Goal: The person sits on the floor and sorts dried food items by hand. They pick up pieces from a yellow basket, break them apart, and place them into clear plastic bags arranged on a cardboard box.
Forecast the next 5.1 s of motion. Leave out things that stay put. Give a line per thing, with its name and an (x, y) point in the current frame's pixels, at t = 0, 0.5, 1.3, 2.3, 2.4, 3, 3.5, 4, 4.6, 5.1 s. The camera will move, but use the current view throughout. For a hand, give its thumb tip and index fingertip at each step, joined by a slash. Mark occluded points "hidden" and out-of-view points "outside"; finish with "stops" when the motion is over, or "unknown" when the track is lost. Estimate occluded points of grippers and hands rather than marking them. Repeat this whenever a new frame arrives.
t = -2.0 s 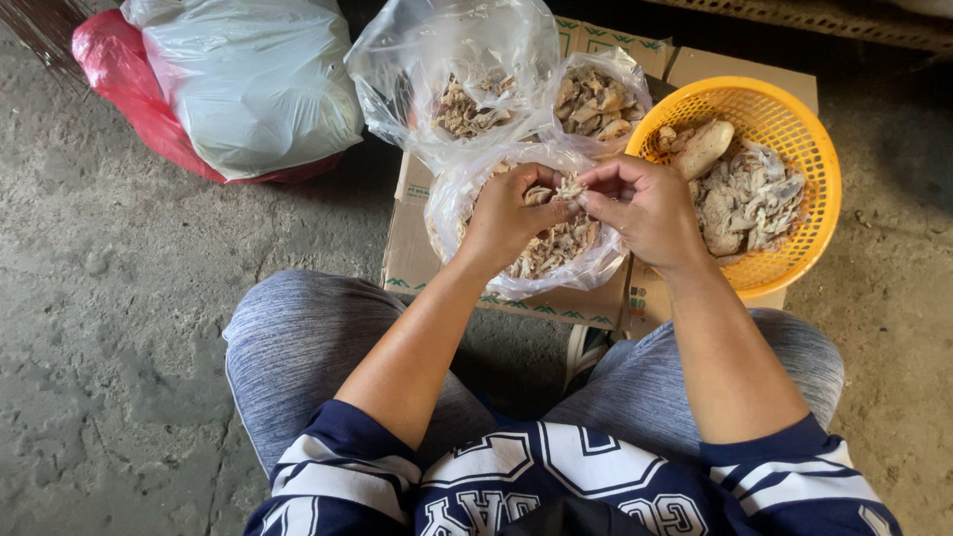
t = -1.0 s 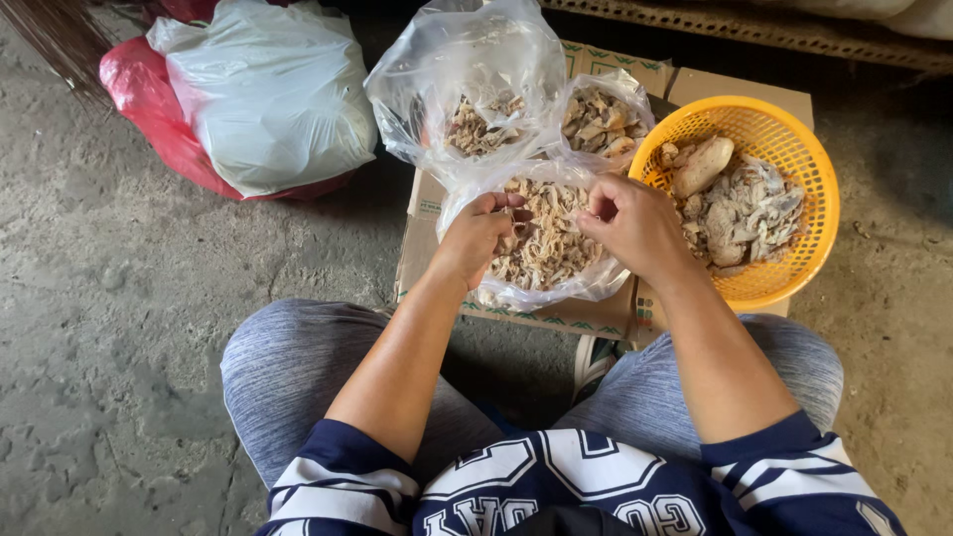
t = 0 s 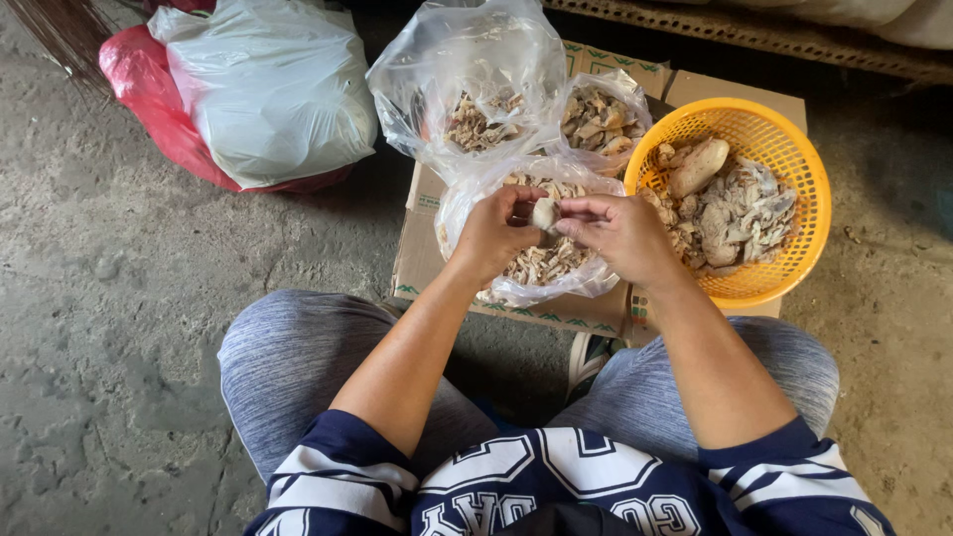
small pale piece of meat: (543, 214) (561, 211) (555, 211) (567, 225) (561, 222) (563, 225) (553, 211) (556, 211) (562, 203) (542, 213)
left hand: (543, 236)/(544, 198) (550, 231)/(547, 211) (554, 224)/(552, 219) (564, 239)/(559, 232) (562, 236)/(556, 230) (571, 234)/(565, 235) (555, 232)/(543, 217) (550, 227)/(548, 220) (560, 221)/(552, 211) (562, 229)/(548, 228)
right hand: (561, 228)/(556, 206) (571, 216)/(568, 203) (570, 229)/(569, 219) (588, 209)/(587, 207) (591, 212)/(586, 205) (598, 209)/(593, 206) (564, 236)/(559, 224) (565, 226)/(567, 218) (576, 229)/(573, 212) (610, 195)/(607, 185)

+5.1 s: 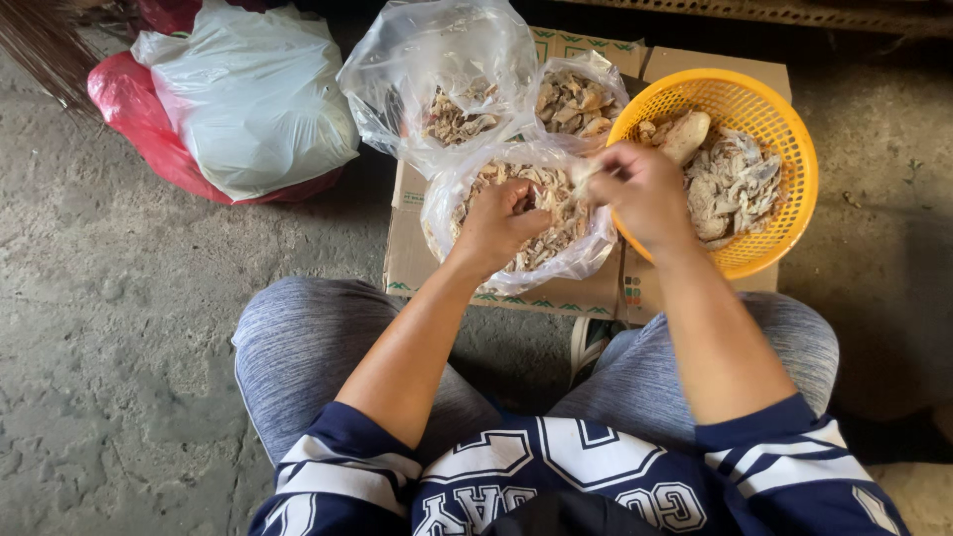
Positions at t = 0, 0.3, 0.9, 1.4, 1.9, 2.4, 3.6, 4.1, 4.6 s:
small pale piece of meat: (526, 204) (547, 205) (549, 204) (510, 201) (496, 196) (528, 207) (543, 198) (530, 215) (538, 217)
left hand: (547, 218)/(533, 219) (542, 221)/(531, 220) (548, 219)/(532, 219) (524, 219)/(505, 197) (492, 211)/(502, 177) (534, 228)/(532, 187) (520, 221)/(512, 192) (536, 224)/(531, 220) (535, 223)/(532, 216)
right hand: (592, 181)/(589, 171) (572, 218)/(563, 204) (566, 217)/(565, 205) (606, 179)/(619, 163) (562, 217)/(548, 196) (541, 222)/(540, 199) (563, 195)/(555, 188) (550, 202)/(551, 195) (549, 228)/(541, 209)

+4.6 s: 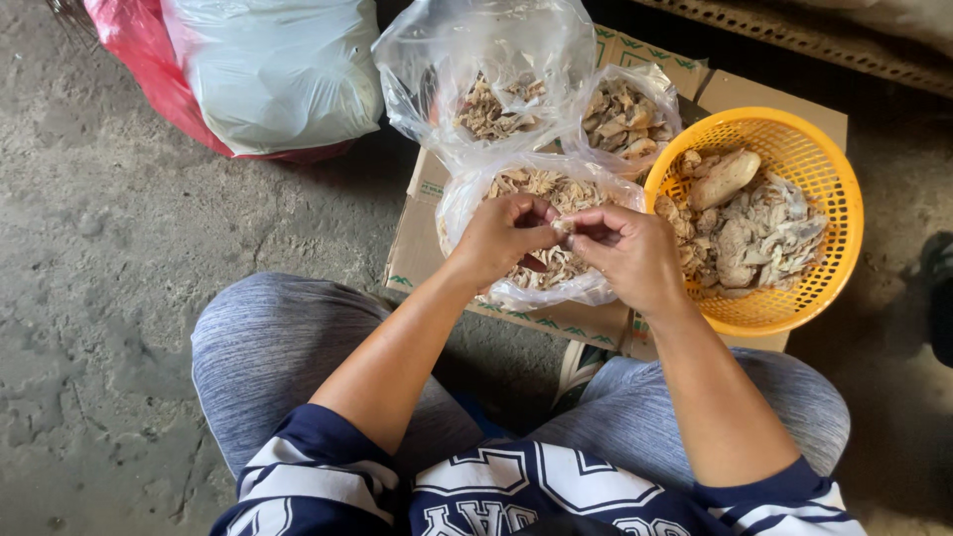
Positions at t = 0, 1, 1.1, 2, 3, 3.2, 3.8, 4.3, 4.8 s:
small pale piece of meat: (561, 225) (573, 224) (573, 225) (574, 232) (575, 223) (585, 224) stops
left hand: (557, 231)/(555, 223) (570, 235)/(570, 220) (570, 236)/(570, 225) (580, 247)/(575, 232) (578, 226)/(572, 225) (579, 225)/(577, 225) (573, 228)/(572, 220) (577, 226)/(573, 213) (573, 223)/(563, 210)
right hand: (572, 238)/(566, 217) (584, 237)/(582, 226) (583, 240)/(582, 228) (611, 208)/(611, 200) (582, 245)/(582, 233) (585, 238)/(583, 227) (598, 230)/(596, 224) (588, 235)/(595, 221) (602, 224)/(607, 214)

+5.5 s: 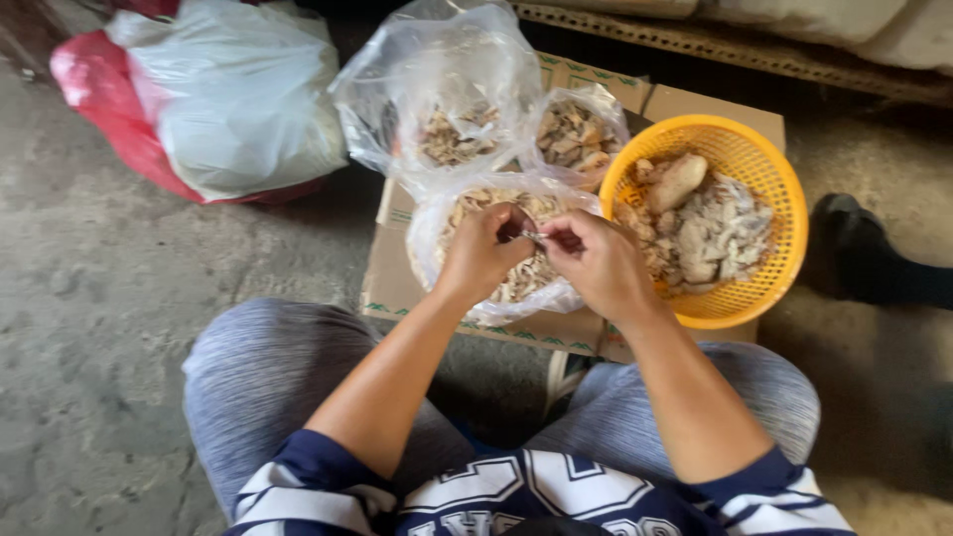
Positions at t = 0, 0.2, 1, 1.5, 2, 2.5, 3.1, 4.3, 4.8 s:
small pale piece of meat: (535, 237) (515, 236) (535, 237) (542, 230) (540, 232) (544, 242) (547, 240) (538, 240) (541, 230)
left hand: (532, 244)/(528, 233) (526, 238)/(516, 229) (529, 240)/(529, 232) (530, 245)/(528, 229) (535, 250)/(528, 232) (540, 261)/(534, 242) (546, 258)/(536, 239) (541, 246)/(533, 232) (545, 238)/(543, 226)
right hand: (545, 246)/(542, 224) (569, 230)/(576, 222) (545, 247)/(543, 225) (559, 236)/(551, 221) (553, 232)/(550, 217) (553, 253)/(551, 234) (565, 237)/(559, 222) (554, 249)/(545, 227) (557, 241)/(553, 227)

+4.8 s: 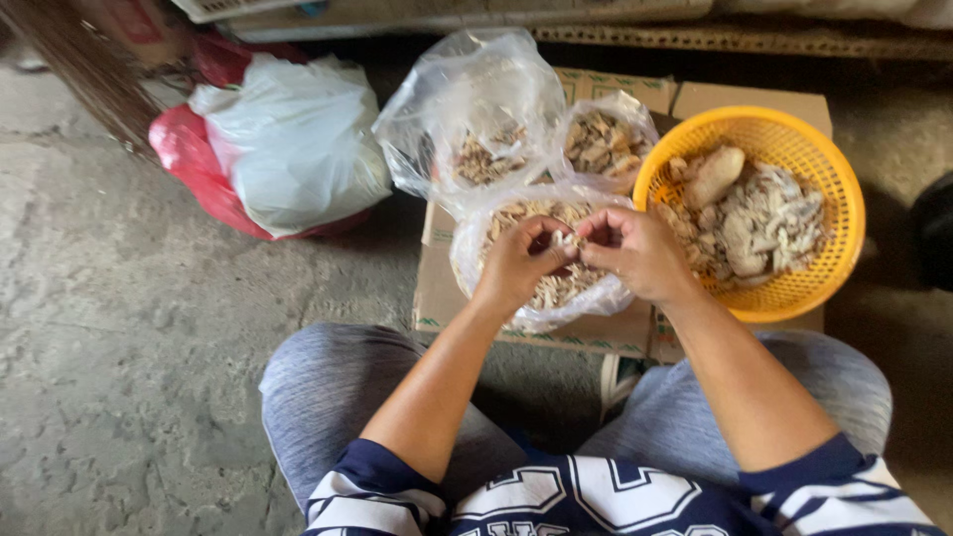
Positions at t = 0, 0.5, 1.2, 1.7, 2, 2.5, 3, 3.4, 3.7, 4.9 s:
left hand: (571, 249)/(569, 238) (570, 252)/(564, 245) (562, 239)/(562, 243) (557, 241)/(560, 243) (560, 245)/(556, 238) (552, 242)/(556, 244) (556, 250)/(556, 241) (524, 219)/(528, 224) (535, 226)/(535, 226) (529, 154)/(509, 157)
right hand: (584, 252)/(580, 238) (587, 217)/(589, 206) (587, 229)/(588, 218) (580, 250)/(571, 230) (575, 249)/(568, 248) (576, 239)/(571, 231) (568, 246)/(567, 238) (585, 239)/(583, 226) (553, 257)/(551, 242) (574, 263)/(561, 256)

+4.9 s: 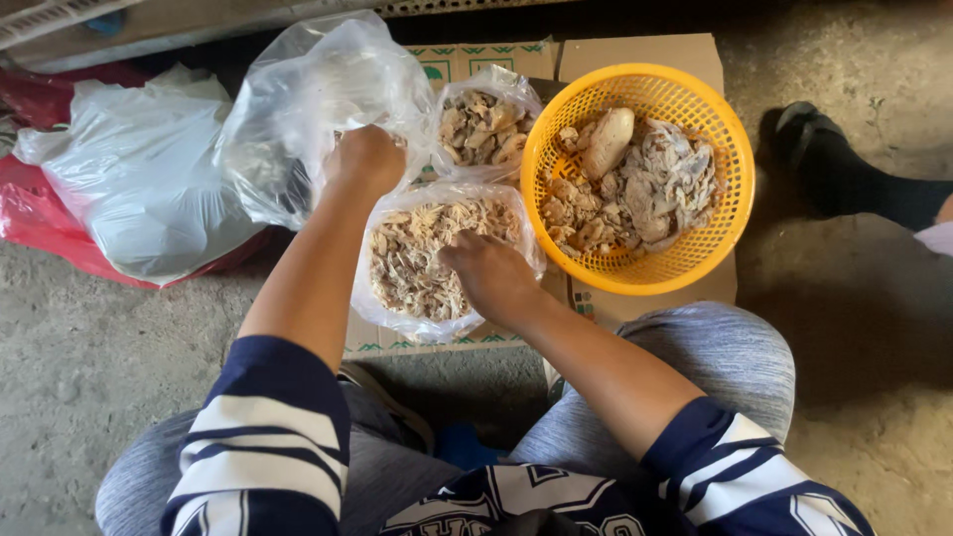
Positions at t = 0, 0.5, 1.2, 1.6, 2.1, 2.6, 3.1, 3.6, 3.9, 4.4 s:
ragged gray-brown chunk of meat: hidden hidden (602, 158) (602, 160) (608, 169) (455, 257) (416, 260) (407, 260) (404, 258) (418, 261)
left hand: (399, 147)/(383, 153) (388, 276)/(368, 239) (430, 299)/(425, 282) (445, 293)/(446, 276) (450, 288)/(450, 272) (445, 260)/(447, 229) (443, 278)/(424, 239) (432, 274)/(405, 243) (426, 273)/(401, 242) (435, 271)/(421, 250)
right hand: (458, 267)/(444, 260) (580, 184)/(563, 175) (611, 148)/(594, 123) (616, 149)/(596, 126) (613, 165)/(604, 139) (465, 262)/(452, 241) (451, 234)/(452, 221) (441, 271)/(438, 250) (447, 245)/(442, 230) (448, 254)/(446, 243)

